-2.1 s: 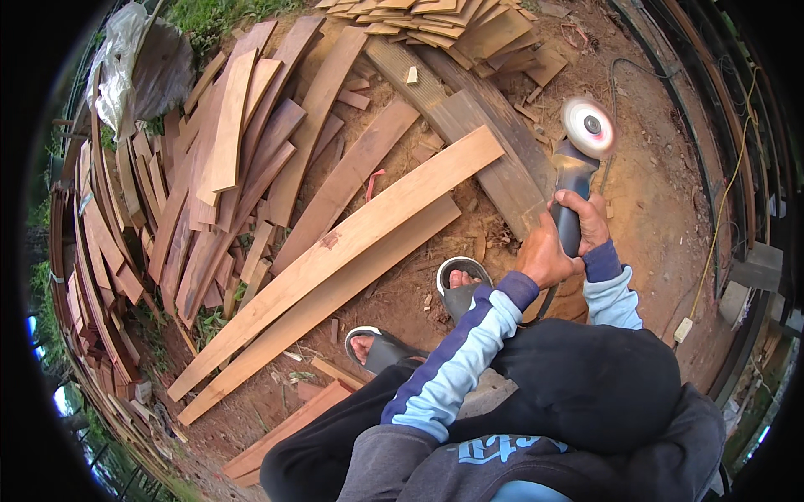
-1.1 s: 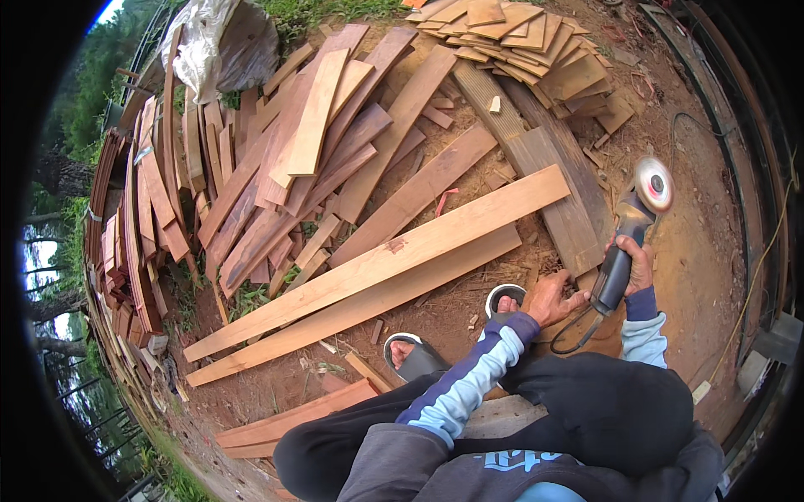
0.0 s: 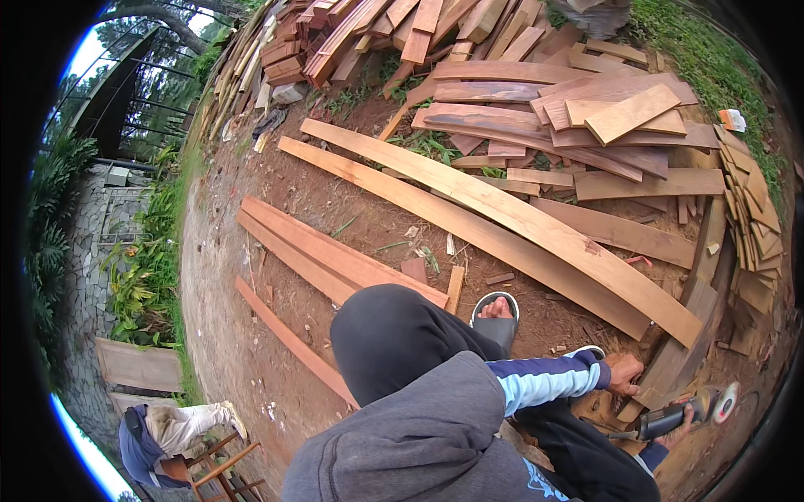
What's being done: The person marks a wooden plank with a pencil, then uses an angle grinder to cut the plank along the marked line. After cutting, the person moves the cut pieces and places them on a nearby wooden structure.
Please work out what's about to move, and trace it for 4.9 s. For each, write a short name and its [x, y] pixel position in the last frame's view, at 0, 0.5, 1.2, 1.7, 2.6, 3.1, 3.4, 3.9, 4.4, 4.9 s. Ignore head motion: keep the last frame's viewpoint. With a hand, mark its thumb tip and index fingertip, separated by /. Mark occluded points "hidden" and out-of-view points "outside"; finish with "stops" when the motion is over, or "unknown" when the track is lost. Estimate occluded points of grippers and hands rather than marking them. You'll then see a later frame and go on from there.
pair of long light wooden planks: [513, 217] [513, 217] [513, 217] [513, 217] [513, 217] [527, 223] [505, 214] [484, 205] [460, 224] [464, 229]
left hand: [633, 392]/[628, 377] [624, 398]/[620, 382] [615, 397]/[609, 383] [620, 381]/[612, 369] [627, 342]/[614, 342] [601, 285]/[594, 297] [551, 242]/[555, 254] [522, 229]/[529, 229] [466, 229]/[475, 227] [462, 234]/[455, 236]
right hand: [690, 403]/[684, 400] [682, 407]/[677, 405] [678, 408]/[672, 406] [692, 402]/[686, 400] [676, 416]/[671, 424] [672, 339]/[689, 304] [667, 343]/[681, 307] [660, 339]/[676, 313] [621, 331]/[639, 305] [610, 329]/[625, 295]

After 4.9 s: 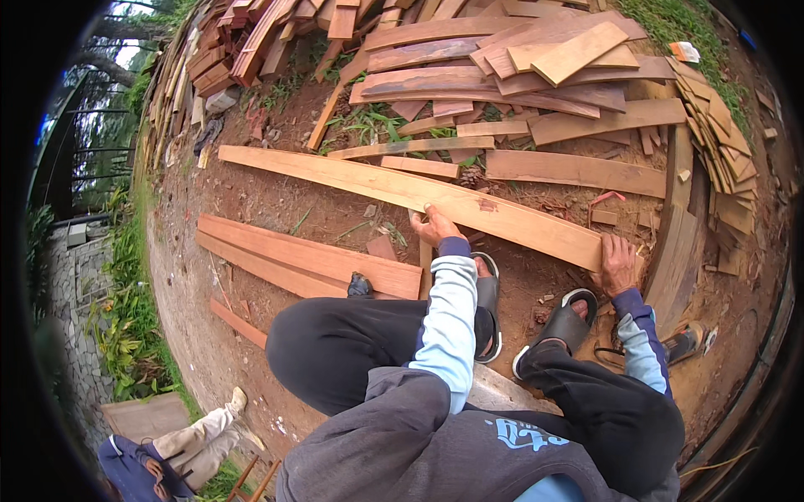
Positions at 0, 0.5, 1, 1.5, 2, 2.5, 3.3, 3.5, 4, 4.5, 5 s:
pair of long light wooden planks: [427, 197] [450, 211] [454, 205] [424, 193] [428, 156] [335, 154] [287, 175] [285, 184] [336, 182] [448, 164] [429, 143]
left hand: [426, 202]/[419, 207] [420, 207]/[420, 209] [422, 204]/[421, 206] [428, 201]/[434, 201] [351, 137]/[376, 133] [235, 171]/[269, 140] [252, 157]/[270, 125] [259, 154]/[276, 125] [245, 160]/[269, 125] [246, 161]/[277, 134] [255, 144]/[287, 128]
right hand: [596, 270]/[606, 235] [584, 267]/[594, 238] [577, 264]/[592, 232] [594, 269]/[599, 231] [670, 242]/[680, 209] unknown

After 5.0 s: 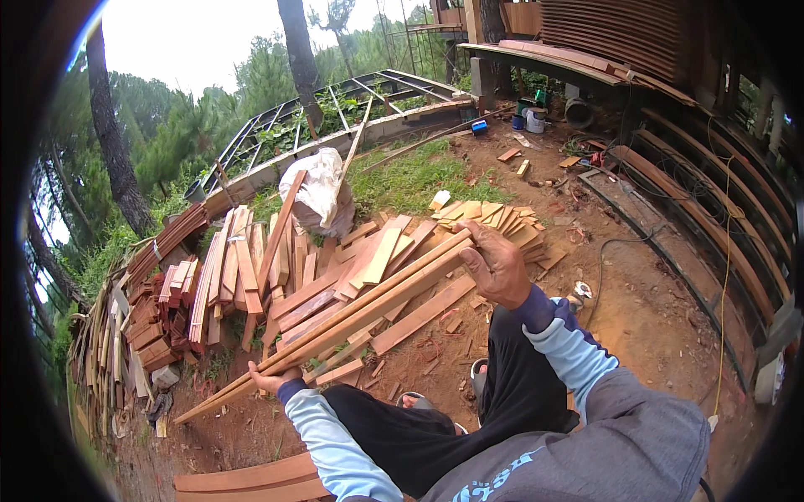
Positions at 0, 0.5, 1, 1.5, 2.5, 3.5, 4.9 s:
pair of long light wooden planks: [333, 329] [321, 332] [319, 319] [238, 309] [402, 97] [649, 108] [760, 134]
left hand: [248, 359]/[259, 355] [240, 369]/[261, 358] [256, 352]/[275, 349] [178, 274]/[197, 269] [332, 48]/[371, 73] [587, 43]/[611, 67] [772, 137]/[773, 147]
right hand: [458, 256]/[467, 214] [446, 265]/[435, 249] [468, 251]/[451, 236] [511, 265]/[490, 255] [646, 278]/[620, 220] [741, 281]/[744, 269] [780, 158]/[779, 166]

